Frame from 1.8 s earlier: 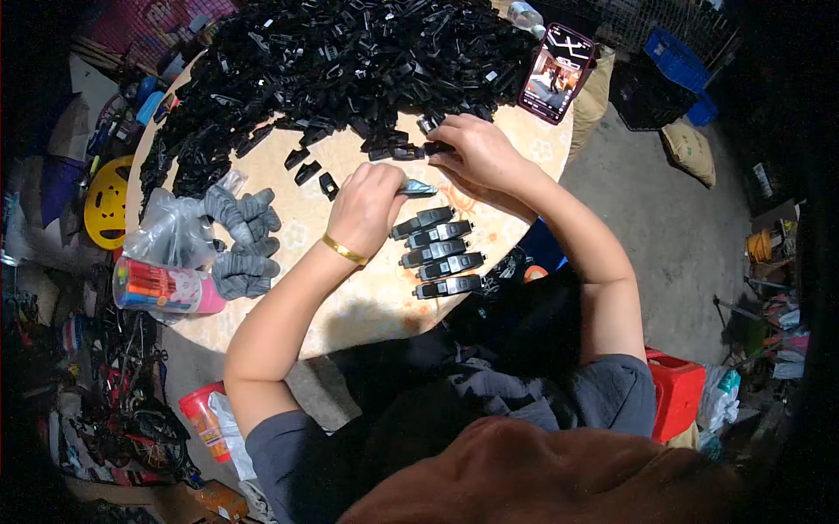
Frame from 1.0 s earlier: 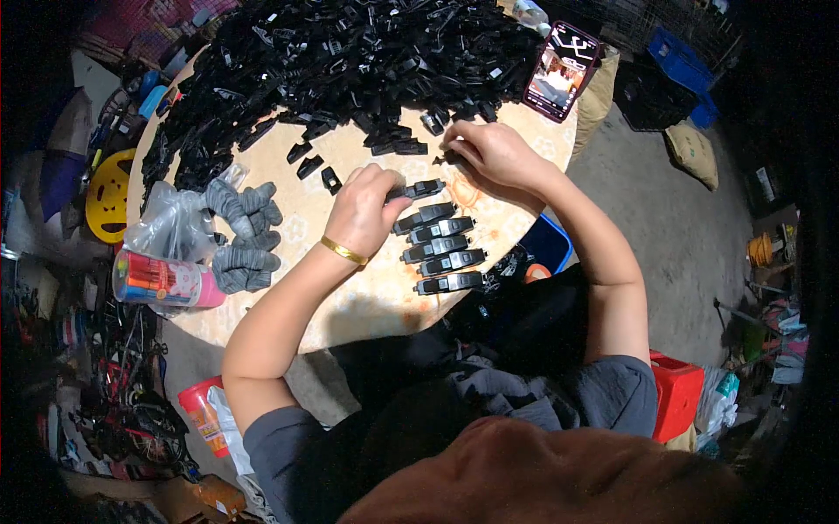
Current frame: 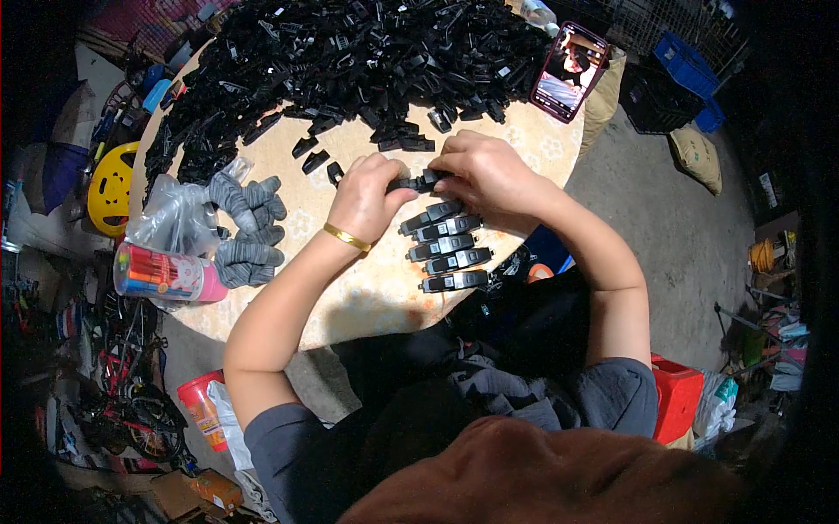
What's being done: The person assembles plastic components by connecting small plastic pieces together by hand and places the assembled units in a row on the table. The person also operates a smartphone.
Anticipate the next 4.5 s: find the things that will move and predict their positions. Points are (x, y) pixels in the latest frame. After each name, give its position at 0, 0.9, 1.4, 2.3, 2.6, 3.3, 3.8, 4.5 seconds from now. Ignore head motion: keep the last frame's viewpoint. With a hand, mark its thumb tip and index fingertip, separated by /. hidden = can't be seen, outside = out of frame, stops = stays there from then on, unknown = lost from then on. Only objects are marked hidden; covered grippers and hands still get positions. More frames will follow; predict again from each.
black plastic buckle assembly: (416, 183) (451, 212) (450, 226) stops
black plastic buckle assembly: hidden hidden (403, 158) (396, 190) (413, 183) (420, 189) (442, 201) (447, 204)
small black plastic clip: hidden hidden hidden (453, 161) (432, 170) hidden hidden hidden
left hand: (408, 193)/(401, 175) (429, 213)/(424, 209) (404, 174)/(397, 150) (386, 182)/(388, 165) (404, 193)/(399, 175) (415, 200)/(407, 190) (439, 210)/(436, 187) (446, 215)/(436, 200)
right hand: (442, 186)/(438, 169) (407, 117)/(398, 104) (424, 143)/(415, 139) (458, 171)/(448, 154) (442, 177)/(435, 158) (434, 195)/(429, 178) (323, 198)/(298, 173) (423, 135)/(417, 125)

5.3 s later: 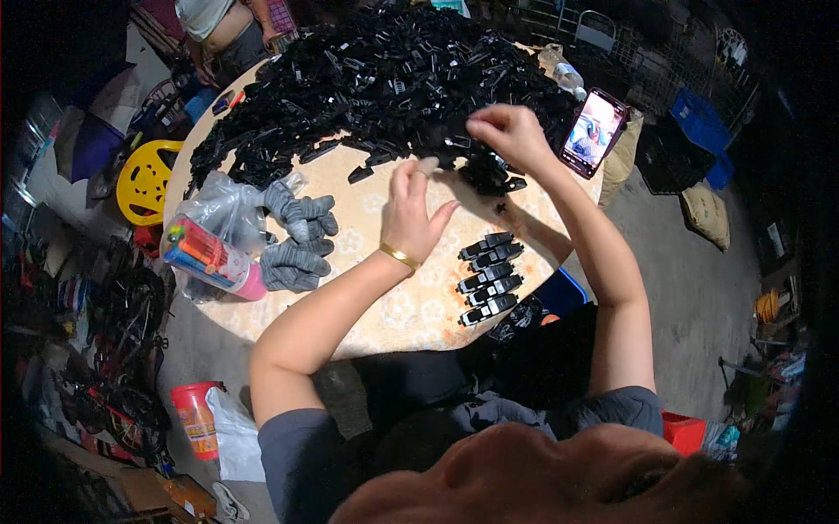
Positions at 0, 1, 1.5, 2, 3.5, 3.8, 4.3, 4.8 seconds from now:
black plastic buckle assembly: hidden hidden hidden hidden (439, 201) (452, 202) (461, 210) (453, 208)
small black plastic clip: hidden (466, 178) (474, 205) (468, 212) hidden hidden hidden hidden
small black plastic clip: hidden hidden hidden hidden hidden (462, 180) (459, 177) (465, 201)
left hand: (452, 204)/(439, 170) (459, 232)/(460, 217) (443, 228)/(433, 214) (438, 227)/(430, 215) (446, 207)/(440, 182) (437, 211)/(436, 196) (442, 221)/(434, 208) (434, 220)/(423, 209)
right hand: (467, 127)/(471, 121) (475, 195)/(474, 175) (480, 217)/(473, 197) (477, 221)/(471, 206) (448, 204)/(440, 195) (471, 187)/(464, 172) (464, 189)/(463, 173) (472, 215)/(466, 196)

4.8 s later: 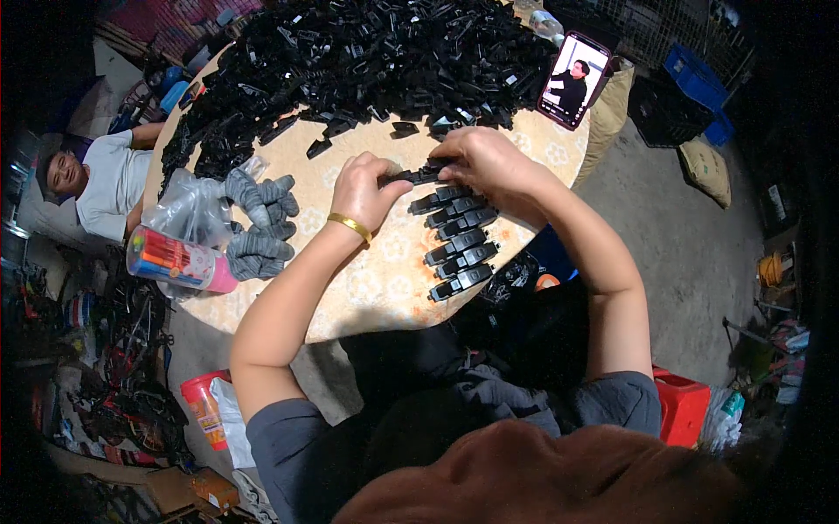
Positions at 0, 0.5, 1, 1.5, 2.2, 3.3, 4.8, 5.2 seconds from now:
black plastic buckle assembly: (412, 176) (421, 179) (443, 227) stops
black plastic buckle assembly: hidden hidden hidden hidden hidden (392, 193) (429, 218) (429, 218)
small black plastic clip: hidden hidden (442, 125) (435, 138) (427, 151) (430, 192) hidden hidden
small black plastic clip: hidden hidden hidden hidden hidden hidden (424, 147) (404, 165)
left hand: (405, 187)/(392, 176) (414, 188)/(405, 178) (400, 159)/(398, 142) (363, 109)/(363, 109) (355, 101)/(355, 72) (381, 179)/(391, 159) (347, 96)/(335, 102) (364, 97)/(344, 105)
right hand: (445, 178)/(437, 158) (434, 184)/(431, 162) (449, 133)/(449, 117) (447, 146)/(454, 132) (441, 155)/(438, 138) (441, 199)/(428, 183) (433, 153)/(431, 141) (415, 174)/(400, 158)

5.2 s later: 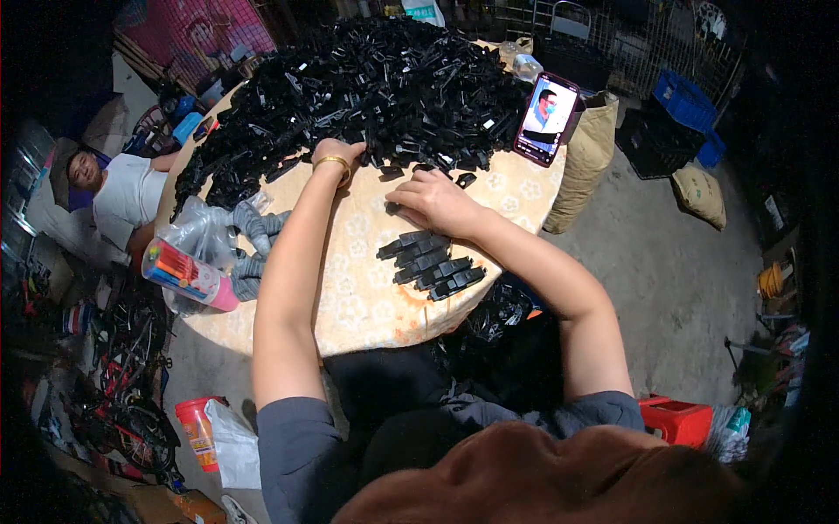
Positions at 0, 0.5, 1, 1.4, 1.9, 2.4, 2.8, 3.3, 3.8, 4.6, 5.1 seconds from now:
black plastic buckle assembly: hidden (383, 186) (383, 211) (383, 211) (403, 242) stops
black plastic buckle assembly: hidden hidden hidden hidden hidden hidden (335, 148) (386, 214) (393, 212) (392, 215) (399, 229)
small black plastic clip: (393, 206) (424, 188) (413, 202) hidden hidden hidden hidden hidden hidden hidden hidden
left hand: (363, 143)/(345, 150) (378, 198)/(369, 188) (389, 225)/(383, 211) (386, 222)/(379, 212) (375, 193)/(376, 186) (324, 165)/(318, 151) (338, 159)/(326, 152) (392, 210)/(400, 195) (400, 224)/(393, 207) (404, 229)/(399, 217) (414, 237)/(408, 232)
right hand: (404, 213)/(390, 199) (421, 196)/(417, 179) (419, 214)/(414, 197) (416, 213)/(410, 197) (421, 180)/(424, 173) (435, 182)/(434, 171) (421, 193)/(416, 176) (425, 177)/(418, 159) (443, 191)/(440, 175) (425, 224)/(414, 210) (396, 146)/(381, 127)

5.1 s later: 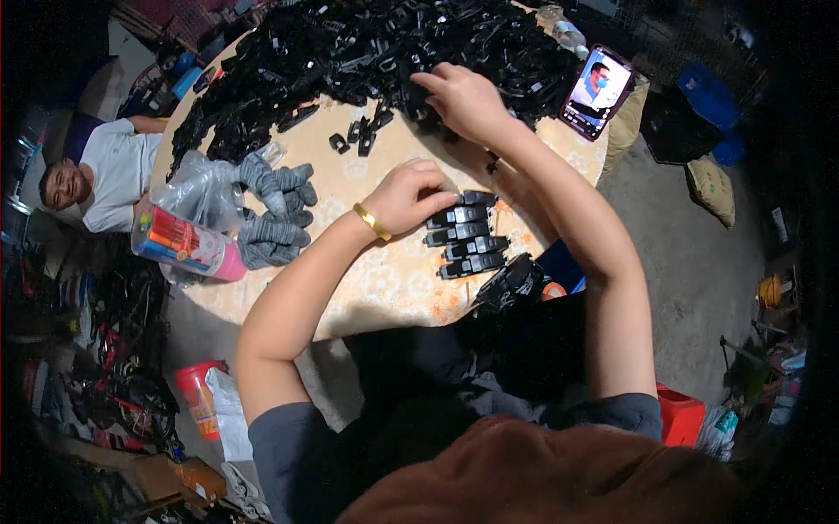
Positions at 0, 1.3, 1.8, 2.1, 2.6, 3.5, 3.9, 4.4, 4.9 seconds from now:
black plastic buckle assembly: (468, 199) (483, 223) stops
black plastic buckle assembly: hidden (453, 180) (445, 181) (451, 179) (473, 194) (477, 208) stops
black plastic buckle assembly: hidden hidden hidden hidden hidden (450, 155) (451, 180) stops
small black plastic clip: hidden (488, 148) (460, 175) (474, 170) hidden hidden hidden hidden hidden
small black plastic clip: hidden hidden hidden hidden hidden hidden hidden (490, 144) (471, 168)
left hand: (452, 201)/(444, 195) (438, 188)/(433, 174) (437, 191)/(431, 175) (437, 190)/(429, 174) (461, 203)/(459, 187) (444, 163)/(424, 147) (445, 189)/(440, 175) (437, 191)/(434, 173) (434, 188)/(424, 178)
right hand: (432, 99)/(417, 77) (493, 150)/(484, 135) (472, 183)/(464, 164) (487, 179)/(479, 162) (451, 157)/(451, 149) (477, 152)/(471, 143) (521, 141)/(527, 131) (483, 158)/(472, 134) (479, 184)/(471, 162)

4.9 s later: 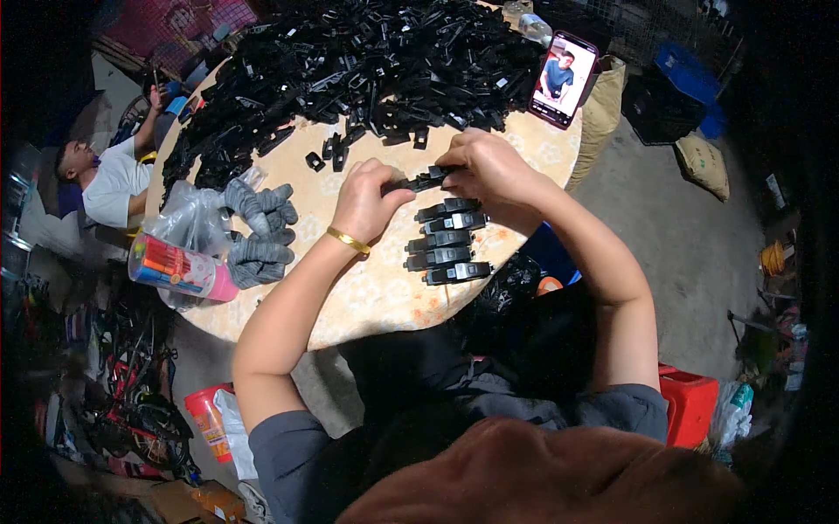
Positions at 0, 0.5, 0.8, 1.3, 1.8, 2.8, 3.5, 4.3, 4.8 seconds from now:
black plastic buckle assembly: (417, 183) (418, 183) (410, 187) (426, 193) (423, 202) stops
black plastic buckle assembly: hidden hidden hidden hidden (391, 85) (406, 173) (413, 173) (437, 189) (422, 196)
left hand: (407, 196)/(396, 186) (411, 196)/(402, 185) (417, 199)/(408, 189) (426, 192)/(417, 189) (388, 150)/(368, 130) (410, 182)/(405, 168) (406, 183)/(397, 171) (426, 192)/(422, 186) (388, 150)/(388, 135)
right hand: (450, 186)/(440, 165) (453, 184)/(438, 169) (435, 191)/(427, 174) (379, 98)/(367, 94) (394, 97)/(400, 85) (432, 147)/(425, 150) (444, 173)/(439, 158) (396, 93)/(399, 89) (420, 180)/(412, 173)

